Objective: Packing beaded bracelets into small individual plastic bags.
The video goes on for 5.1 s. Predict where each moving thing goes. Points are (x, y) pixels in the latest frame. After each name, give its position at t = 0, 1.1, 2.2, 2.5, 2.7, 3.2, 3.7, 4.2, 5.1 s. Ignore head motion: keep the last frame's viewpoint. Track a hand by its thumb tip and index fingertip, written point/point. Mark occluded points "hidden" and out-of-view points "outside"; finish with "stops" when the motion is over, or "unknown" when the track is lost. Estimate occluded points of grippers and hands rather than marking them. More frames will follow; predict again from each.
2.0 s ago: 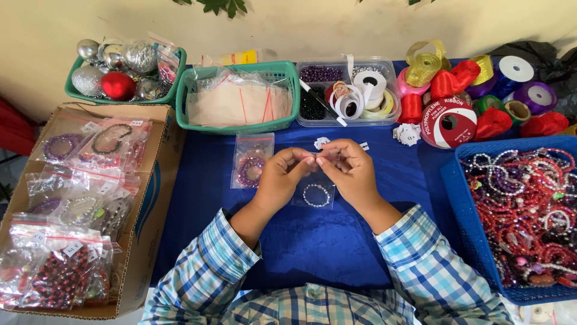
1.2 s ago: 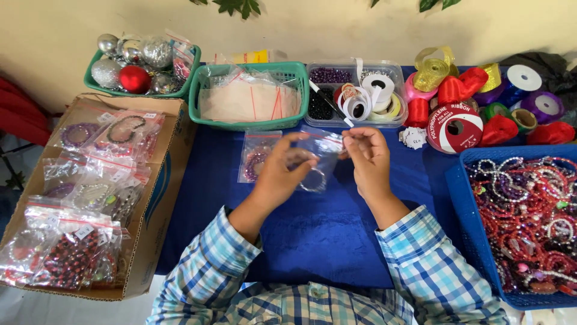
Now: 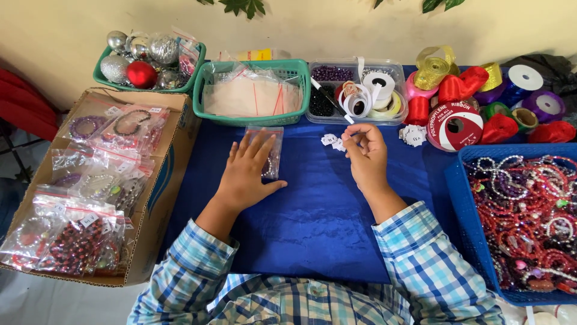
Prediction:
small clear zip bag: hidden hidden (254, 82) (299, 85) (325, 114) (311, 139) (317, 138) (316, 147) (319, 178)
left hand: (283, 184)/(272, 135) (269, 165)/(264, 144) (246, 96)/(245, 77) (288, 85)/(284, 83) (311, 122)/(312, 117) (302, 146)/(293, 119) (326, 167)/(316, 156) (312, 166)/(305, 164) (320, 161)/(322, 154)
right hand: (343, 137)/(349, 129) (343, 137)/(348, 130) (342, 138)/(346, 134) (341, 138)/(338, 131) (341, 138)/(337, 125) (338, 142)/(335, 141) (327, 164)/(332, 163) (332, 151)/(337, 147) (333, 161)/(335, 154)

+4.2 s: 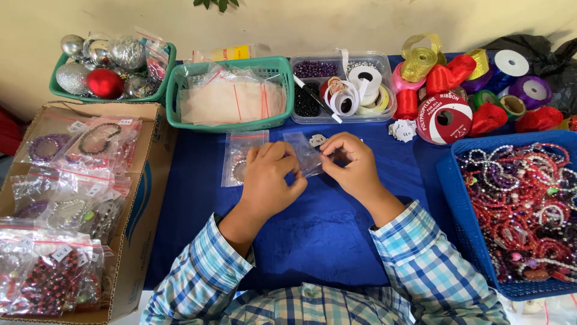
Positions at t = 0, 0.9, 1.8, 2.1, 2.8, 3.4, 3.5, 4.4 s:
small clear zip bag: (304, 155) (309, 188) (309, 189) (309, 181) (307, 179) (308, 180) (308, 180) (308, 186)
silver bead bracelet: hidden hidden hidden (505, 177) (488, 167) (486, 154) (504, 147) (319, 119)
left hand: (301, 176)/(293, 174) (309, 170)/(310, 162) (305, 169)/(306, 169) (304, 169)/(302, 169) (302, 168)/(301, 167) (305, 170)/(301, 168) (305, 169)/(301, 167) (297, 165)/(308, 151)
right hand: (320, 158)/(325, 154) (323, 170)/(324, 162) (302, 170)/(311, 162) (319, 146)/(330, 127) (488, 168)/(492, 160) (517, 134)/(512, 136) (536, 121)/(530, 134) (321, 79)/(315, 88)

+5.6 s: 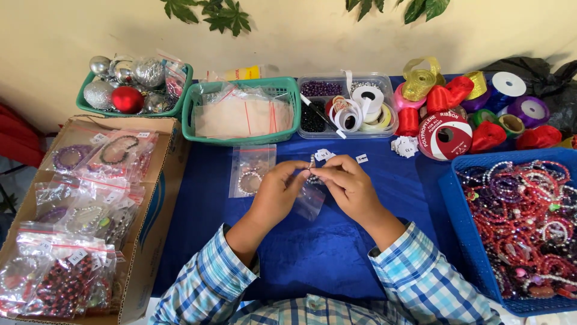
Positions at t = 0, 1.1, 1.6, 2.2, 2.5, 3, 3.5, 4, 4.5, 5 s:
silver bead bracelet: (313, 172) (329, 156) (329, 159) (337, 155) (328, 167) (330, 169) (329, 170) stops
left hand: (308, 172)/(309, 168) (312, 181)/(303, 148) (315, 191)/(298, 137) (315, 183)/(314, 183) (316, 184)/(310, 182) (314, 187)/(313, 176) (318, 191)/(313, 172) (319, 188)/(314, 171) (316, 188)/(311, 161) (316, 187)/(311, 161)
right hand: (322, 179)/(313, 168) (340, 160)/(340, 153) (341, 160)/(342, 155) (348, 160)/(350, 152) (339, 167)/(340, 155) (335, 167)/(337, 154) (332, 169)/(337, 154) (328, 173)/(338, 157) (329, 169)/(340, 155) (332, 167)/(339, 159)

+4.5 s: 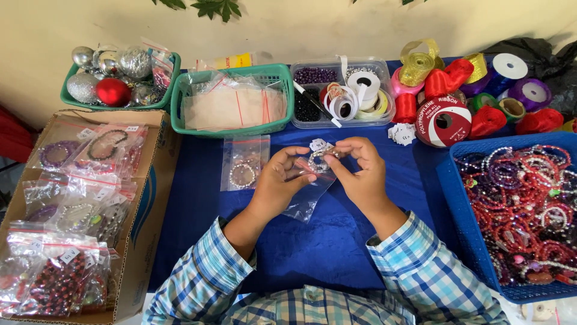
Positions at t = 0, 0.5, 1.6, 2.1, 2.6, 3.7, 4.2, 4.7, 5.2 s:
small clear zip bag: (307, 194) (306, 194) (306, 199) (303, 196) (303, 190) (304, 189) (315, 183) (314, 186) (320, 177)
silver bead bracelet: (320, 162) (321, 160) (318, 169) (320, 170) (315, 169) (305, 176) (314, 195) (312, 196) (319, 191)
left hand: (313, 178)/(308, 152) (314, 178)/(308, 151) (315, 179)/(310, 154) (314, 176)/(307, 153) (315, 179)/(309, 153) (310, 173)/(305, 150) (313, 176)/(312, 159) (308, 169)/(311, 166) (318, 181)/(314, 158)
right hand: (326, 159)/(338, 145) (330, 157)/(336, 149) (319, 169)/(316, 160) (314, 174)/(315, 161) (320, 165)/(325, 159) (317, 173)/(319, 169) (325, 163)/(326, 156) (318, 170)/(322, 155) (335, 155)/(341, 141)

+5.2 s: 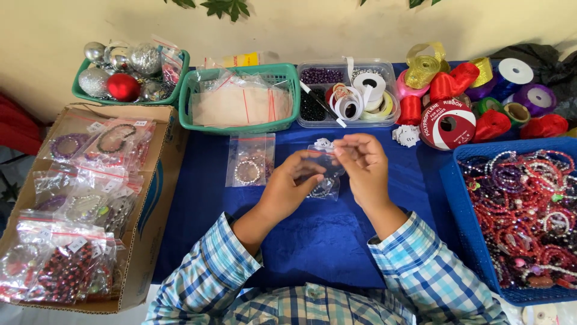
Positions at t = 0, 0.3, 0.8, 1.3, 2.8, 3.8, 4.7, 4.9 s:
small clear zip bag: (323, 173) (289, 158) (257, 159) (259, 159) (253, 155) stops
silver bead bracelet: (321, 187) (287, 172) (257, 170) (257, 169) (252, 165) stops
small clear zip bag: hidden hidden hidden hidden hidden (239, 88) (315, 163) (311, 165)
left hand: (321, 177)/(317, 155) (281, 154)/(273, 135) (251, 157)/(225, 127) (265, 183)/(262, 155) (256, 150)/(256, 135) (237, 99)/(234, 93) (319, 143)/(317, 138) (311, 147)/(309, 140)
right hand: (338, 152)/(344, 138) (342, 146)/(344, 139) (338, 146)/(343, 137) (338, 147)/(343, 137) (335, 147)/(338, 141) (334, 150)/(335, 146) (347, 138)/(334, 137) (337, 149)/(331, 148)

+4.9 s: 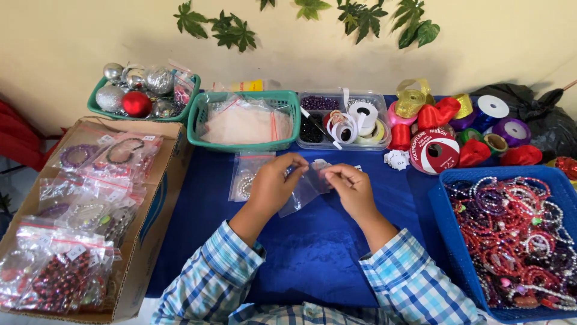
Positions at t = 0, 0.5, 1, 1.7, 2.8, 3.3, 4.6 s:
small clear zip bag: (305, 189) (316, 173) (314, 174) (311, 174) (306, 190) (300, 204) (321, 222)
left hand: (306, 171)/(304, 165) (304, 175)/(298, 159) (318, 187)/(311, 180) (309, 181)/(306, 178) (303, 173)/(300, 174) (309, 186)/(308, 183) (317, 201)/(320, 199)
right hand: (330, 174)/(324, 173) (333, 171)/(330, 169) (321, 186)/(321, 182) (317, 182)/(317, 179) (328, 187)/(324, 198) (314, 190)/(315, 184) (472, 218)/(470, 212)

